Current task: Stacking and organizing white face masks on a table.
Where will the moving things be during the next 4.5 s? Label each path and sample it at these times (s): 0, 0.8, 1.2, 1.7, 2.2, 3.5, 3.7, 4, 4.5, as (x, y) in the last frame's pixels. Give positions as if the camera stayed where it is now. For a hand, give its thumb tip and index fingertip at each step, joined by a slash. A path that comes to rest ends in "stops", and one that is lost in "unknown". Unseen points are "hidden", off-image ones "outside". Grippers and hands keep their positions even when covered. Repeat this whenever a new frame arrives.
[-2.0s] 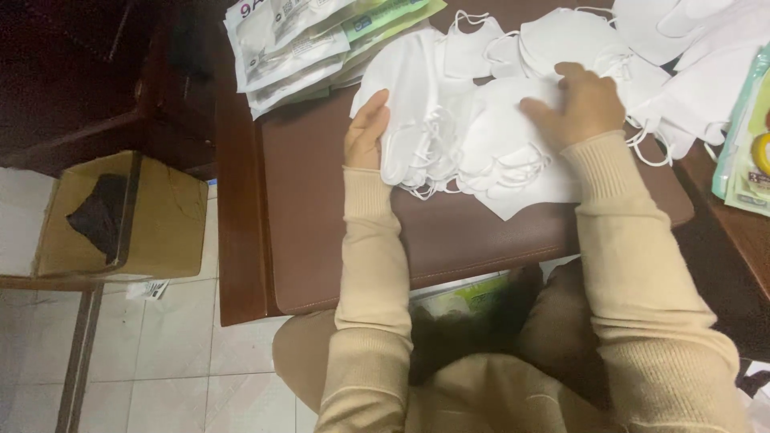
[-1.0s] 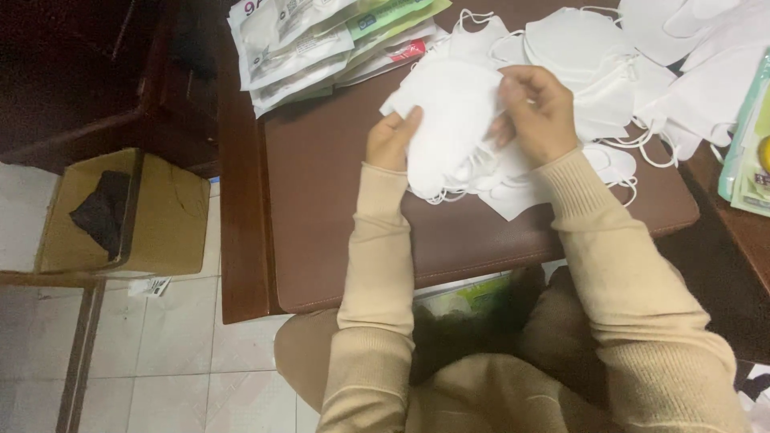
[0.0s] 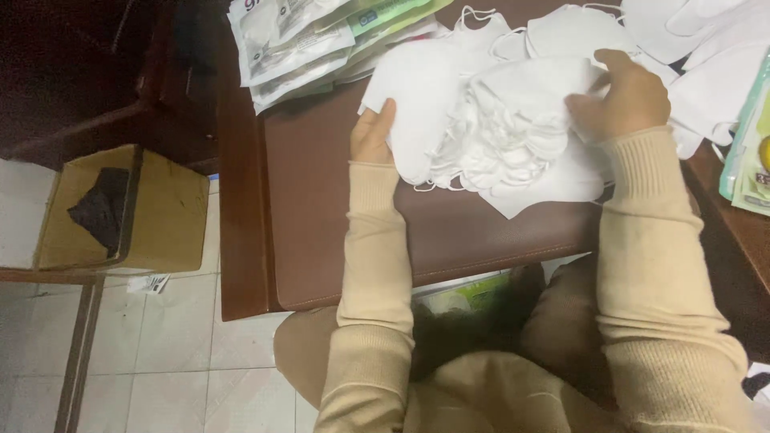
stack of white face masks: (415, 108) (435, 122) (436, 131) (432, 120) (432, 120) (423, 132) (429, 131) (435, 131) (416, 117)
white face mask: (523, 96) (546, 62) (464, 101) hidden hidden hidden hidden hidden hidden
white face mask: hidden hidden hidden (520, 95) (517, 95) (466, 102) (460, 105) (463, 113) hidden
left hand: (390, 104)/(391, 86) (414, 119)/(421, 103) (425, 100)/(433, 96) (409, 107)/(413, 101) (409, 108)/(413, 102) (423, 110)/(380, 72) (399, 102)/(360, 76) (432, 121)/(438, 113) (392, 113)/(390, 98)
right hand: (580, 100)/(598, 54) (576, 57)/(604, 19) (484, 106)/(495, 104) (549, 85)/(586, 52) (545, 105)/(542, 98) (474, 112)/(481, 95) (468, 116)/(482, 100) (464, 119)/(479, 102) (534, 116)/(568, 79)

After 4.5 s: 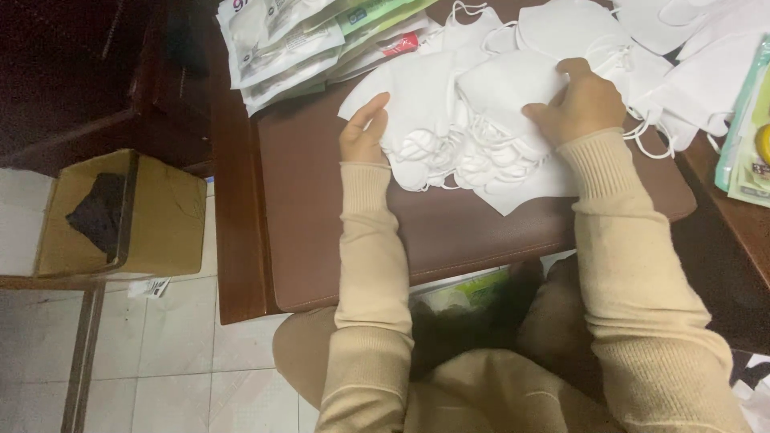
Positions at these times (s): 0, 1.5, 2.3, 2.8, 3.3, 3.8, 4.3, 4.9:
stack of white face masks: (409, 114) (414, 117) (422, 118) (425, 119) (418, 119) (423, 114) (424, 114) (434, 131)
white face mask: (508, 90) (514, 53) (425, 108) hidden hidden hidden hidden hidden
white face mask: hidden hidden (517, 99) (516, 89) (508, 63) (426, 108) hidden hidden
white face mask: hidden hidden hidden hidden hidden hidden (518, 93) (470, 91)
left hand: (385, 111)/(383, 96) (393, 110)/(396, 97) (397, 106)/(400, 97) (408, 106)/(404, 100) (397, 102)/(393, 98) (407, 109)/(350, 81) (408, 114)/(403, 94) (416, 104)/(417, 123)
right hand: (528, 110)/(562, 72) (540, 72)/(559, 38) (528, 104)/(564, 58) (555, 69)/(548, 54) (538, 60)/(558, 74) (523, 75)/(518, 73) (551, 82)/(563, 68) (514, 74)/(527, 85)

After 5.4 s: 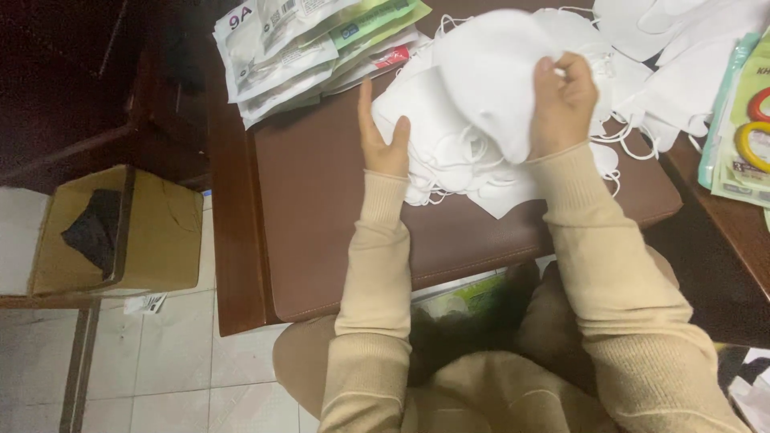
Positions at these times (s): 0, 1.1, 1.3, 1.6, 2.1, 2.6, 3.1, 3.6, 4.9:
stack of white face masks: (423, 130) (406, 120) (407, 119) (397, 115) (399, 116) (401, 119) (409, 124) (427, 140) (357, 111)
white face mask: (493, 78) (403, 108) hidden hidden hidden hidden hidden hidden hidden
white face mask: hidden (492, 111) (490, 111) (493, 107) (489, 109) (492, 104) (480, 80) (466, 86) hidden
left hand: (401, 121)/(365, 83) (376, 118)/(371, 100) (378, 119)/(374, 101) (369, 117)/(365, 100) (372, 118)/(366, 102) (372, 118)/(368, 101) (378, 104)/(385, 103) (395, 112)/(411, 113) (316, 116)/(332, 92)
right hand: (543, 60)/(547, 65) (509, 115)/(536, 71) (524, 109)/(519, 92) (522, 94)/(553, 62) (519, 93)/(532, 76) (507, 107)/(528, 72) (515, 78)/(519, 74) (496, 82)/(498, 78) (428, 146)/(463, 82)

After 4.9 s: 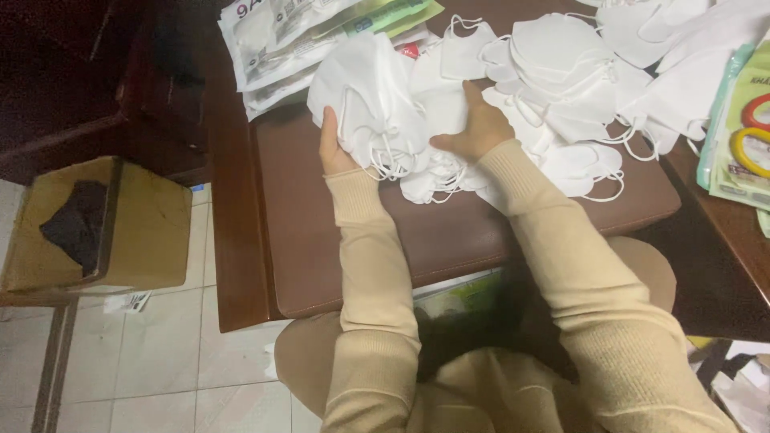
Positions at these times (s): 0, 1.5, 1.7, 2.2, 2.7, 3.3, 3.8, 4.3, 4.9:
stack of white face masks: (367, 106) (431, 125) (425, 126) (426, 125) (428, 121) (368, 110) (363, 109) (383, 116) (378, 110)
white face mask: hidden (526, 87) (526, 87) (523, 80) (461, 100) hidden hidden hidden hidden
white face mask: hidden hidden hidden hidden hidden (439, 133) (441, 127) (430, 93) (379, 103)
left hand: (327, 108)/(341, 86) (416, 107)/(411, 111) (406, 114)/(402, 107) (406, 114)/(399, 110) (421, 99)/(403, 93) (351, 117)/(282, 110) (345, 118)/(330, 102) (381, 106)/(379, 101) (355, 121)/(358, 104)
right hand: (433, 144)/(469, 82) (475, 116)/(480, 109) (558, 71)/(555, 70) (544, 94)/(547, 96) (480, 114)/(484, 116) (473, 134)/(471, 121) (449, 154)/(462, 125) (470, 128)/(475, 123) (457, 153)/(484, 98)

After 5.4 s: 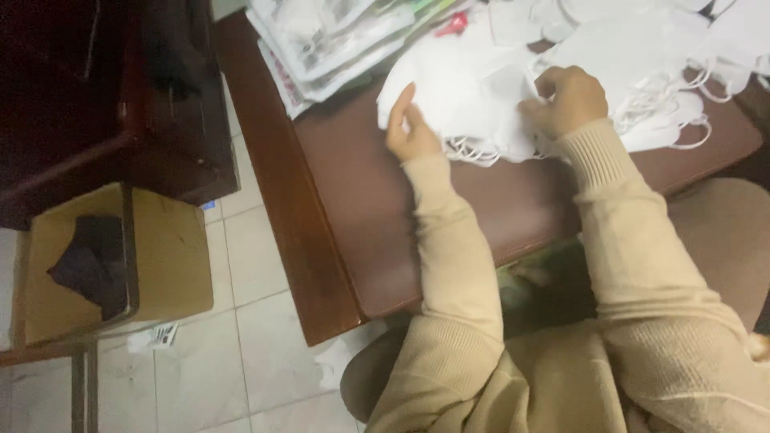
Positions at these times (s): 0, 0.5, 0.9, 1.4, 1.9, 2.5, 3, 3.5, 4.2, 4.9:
stack of white face masks: (436, 94) (465, 115) (429, 113) (405, 121) (430, 148) (386, 160) (414, 163) (387, 168) (408, 149) (399, 146)
white face mask: hidden hidden (489, 121) (470, 121) (447, 135) hidden hidden hidden hidden hidden
white face mask: hidden hidden hidden hidden hidden (453, 137) (423, 150) hidden hidden hidden
white face mask: hidden hidden hidden hidden hidden (476, 61) (476, 61) (452, 68) (593, 13) (678, 2)
left hand: (411, 106)/(412, 88) (460, 95)/(448, 91) (415, 109)/(347, 102) (384, 129)/(377, 121) (417, 133)/(408, 131) (365, 167)/(322, 158) (391, 160)/(384, 156) (363, 175)/(351, 168) (383, 152)/(377, 143) (374, 149)/(364, 148)
right hand: (525, 103)/(539, 97) (476, 119)/(495, 83) (490, 107)/(495, 81) (484, 109)/(488, 101) (467, 116)/(466, 98) (464, 123)/(476, 121) (452, 115)/(455, 83) (453, 98)/(444, 87) outside (455, 122)/(442, 97)

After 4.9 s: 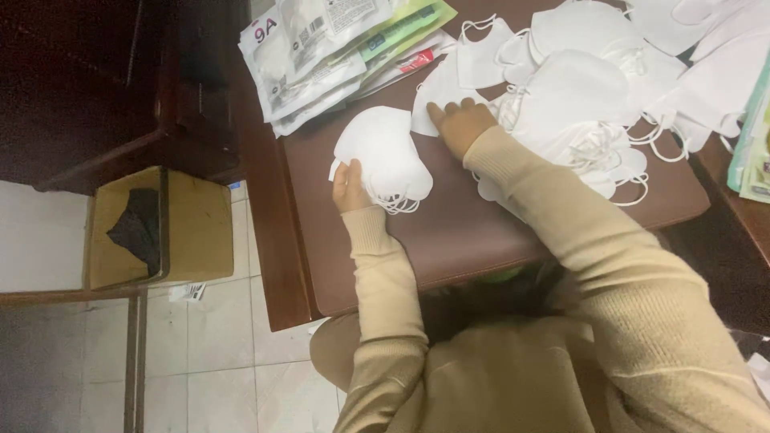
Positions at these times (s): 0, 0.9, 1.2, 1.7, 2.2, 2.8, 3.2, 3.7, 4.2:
stack of white face masks: (383, 156) (401, 154) (428, 163) (432, 154) (431, 149) (445, 151) (436, 158) (447, 156) (452, 160)
white face mask: (575, 90) (575, 90) (575, 90) (575, 90) (575, 90) (573, 97) (494, 125) (470, 142) (464, 150)
white face mask: (443, 94) (471, 80) (437, 146) hidden hidden hidden hidden hidden hidden
left hand: (355, 159)/(350, 156) (376, 155)/(372, 153) (396, 141)/(403, 135) (410, 144)/(405, 143) (411, 137)/(406, 136) (420, 141)/(419, 135) (423, 141)/(424, 137) (420, 139)/(417, 139) (417, 138)/(426, 134)
right hand: (446, 133)/(435, 106) (504, 57)/(498, 39) (445, 126)/(443, 106) (452, 151)/(451, 115) (687, 121)/(706, 70) (625, 77)/(632, 65) (539, 92)/(545, 80) (511, 107)/(511, 103) (500, 110)/(501, 107)

